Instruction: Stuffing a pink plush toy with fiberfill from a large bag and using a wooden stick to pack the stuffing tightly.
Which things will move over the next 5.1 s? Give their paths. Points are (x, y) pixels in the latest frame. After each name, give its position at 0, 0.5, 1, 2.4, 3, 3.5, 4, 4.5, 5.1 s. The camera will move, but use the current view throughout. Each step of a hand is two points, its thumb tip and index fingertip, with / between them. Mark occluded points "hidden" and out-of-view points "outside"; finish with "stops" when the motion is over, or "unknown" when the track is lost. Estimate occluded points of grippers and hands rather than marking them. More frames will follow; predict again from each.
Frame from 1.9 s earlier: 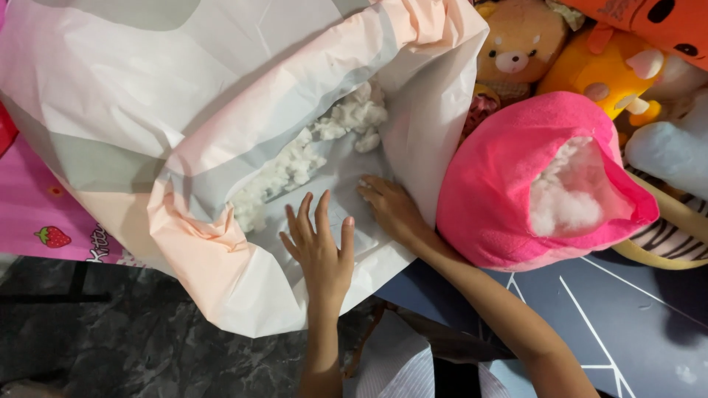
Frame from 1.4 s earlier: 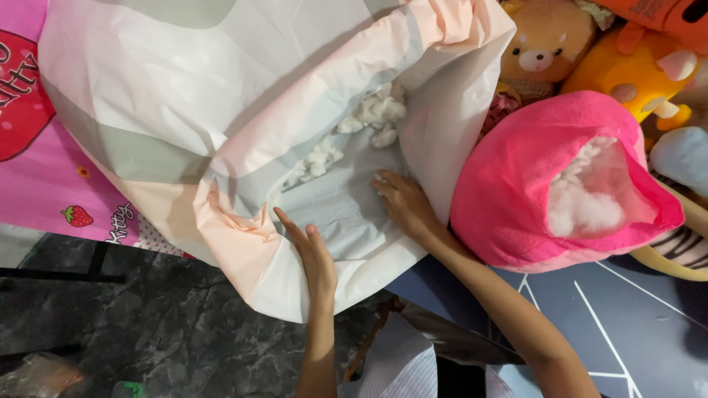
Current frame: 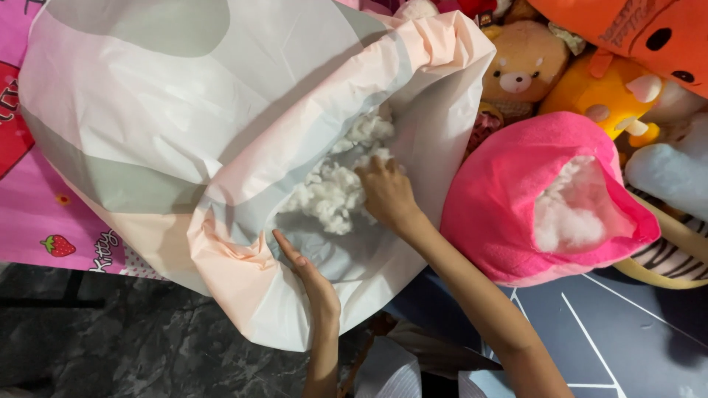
soft white fiberfill clump: (365, 171) (377, 192) (415, 169) (387, 211) (380, 205) (379, 234) (368, 222) (394, 200) (493, 180)
tufted white fiberfill clump: (323, 196) (335, 204) (318, 205) (328, 205) (344, 210) (329, 205) (325, 210) (322, 212) (358, 221)
left hand: (298, 258)/(276, 236) (373, 225)/(326, 211) (346, 229)/(314, 216) (387, 231)/(374, 200) (354, 238)/(342, 209) (326, 243)/(316, 217) (326, 239)/(314, 224) (327, 241)/(315, 226) (414, 238)/(387, 204)
right hand: (378, 189)/(361, 169) (390, 226)/(374, 179) (414, 193)/(433, 161) (403, 228)/(393, 197) (374, 242)/(383, 200) (387, 228)/(387, 192) (383, 239)/(365, 194) (393, 199)/(397, 180) (488, 183)/(507, 150)

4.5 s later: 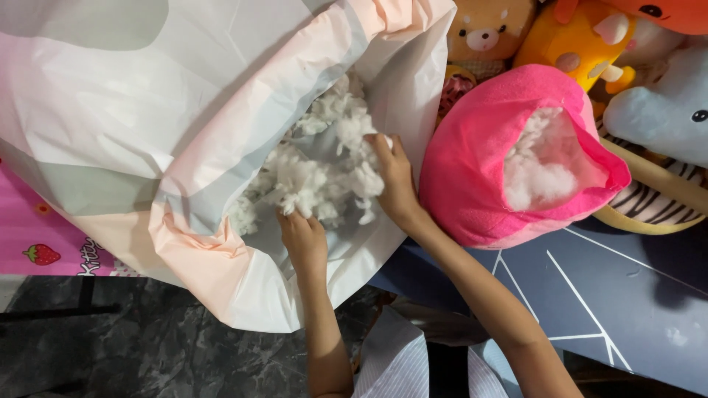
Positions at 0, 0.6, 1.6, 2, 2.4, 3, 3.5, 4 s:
wooden stick: (660, 179) (660, 179) (660, 179) (660, 179) (660, 179) (660, 179) (660, 179) outside
soft white fiberfill clump: (360, 160) (444, 123) (550, 150) (521, 146) (538, 144) (521, 133) (555, 136) (555, 136)
tufted white fiberfill clump: (299, 185) (340, 190) stops
left hand: (304, 212)/(291, 199) (374, 193)/(345, 163) (486, 104)/(479, 93) (545, 132)/(506, 78) (507, 144)/(512, 73) (521, 125)/(506, 84) (513, 137)/(523, 88) (518, 134)/(528, 89)
right hand: (359, 160)/(361, 140) (441, 126)/(455, 88) (547, 156)/(557, 148) (521, 143)/(515, 113) (561, 151)/(546, 95) (528, 155)/(520, 138) (658, 154)/(668, 121) outside

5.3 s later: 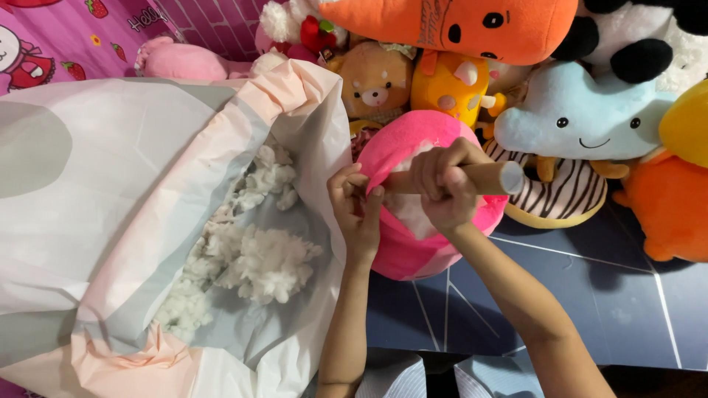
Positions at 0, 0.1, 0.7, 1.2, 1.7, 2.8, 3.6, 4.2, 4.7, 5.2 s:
wooden stick: (448, 180) (426, 177) (504, 171) (466, 171) (484, 182) (439, 182) (449, 171) (445, 159) (520, 166) (494, 176)
left hand: (381, 186)/(360, 164) (376, 189)/(358, 165) (376, 184)/(364, 160) (366, 182)/(358, 155) (364, 183)/(353, 156) (379, 181)/(357, 148) (387, 188)/(374, 155) (374, 188)/(364, 151) (374, 184)/(363, 153) (382, 180)/(369, 150)
right hand: (450, 170)/(444, 182) (408, 168)/(408, 180) (535, 146)/(522, 163) (470, 153)/(465, 171) (502, 162)/(484, 181) (417, 169)/(421, 185) (438, 155)/(438, 169) (437, 146)/(435, 151) (546, 142)/(534, 161) (511, 153)/(503, 171)

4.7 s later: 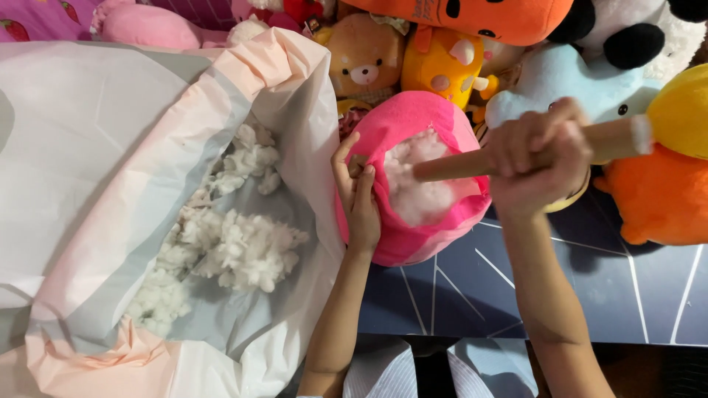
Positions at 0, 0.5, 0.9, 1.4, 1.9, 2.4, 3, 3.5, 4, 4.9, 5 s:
wooden stick: (531, 154) (499, 163) (491, 148) (553, 152) (447, 153) (445, 153) (431, 175) (479, 152) (463, 155) (445, 156) (458, 158)
left hand: (370, 170)/(359, 136) (379, 166)/(366, 133) (377, 167)/(362, 133) (376, 165)/(368, 135) (371, 169)/(356, 136) (371, 172)/(365, 142) (367, 169)/(356, 138) (366, 168)/(352, 136) (367, 168)/(353, 137) (365, 169)/(345, 137) (363, 169)/(344, 136)
right hand: (560, 128)/(545, 148) (519, 140)/(508, 159) (501, 123)/(490, 145) (571, 131)/(565, 146) (428, 137)/(434, 156) (425, 138)/(429, 154) (405, 161)/(412, 179) (470, 130)/(472, 149) (443, 139)/(450, 156) (431, 142)/(433, 159) (448, 145)/(448, 162)

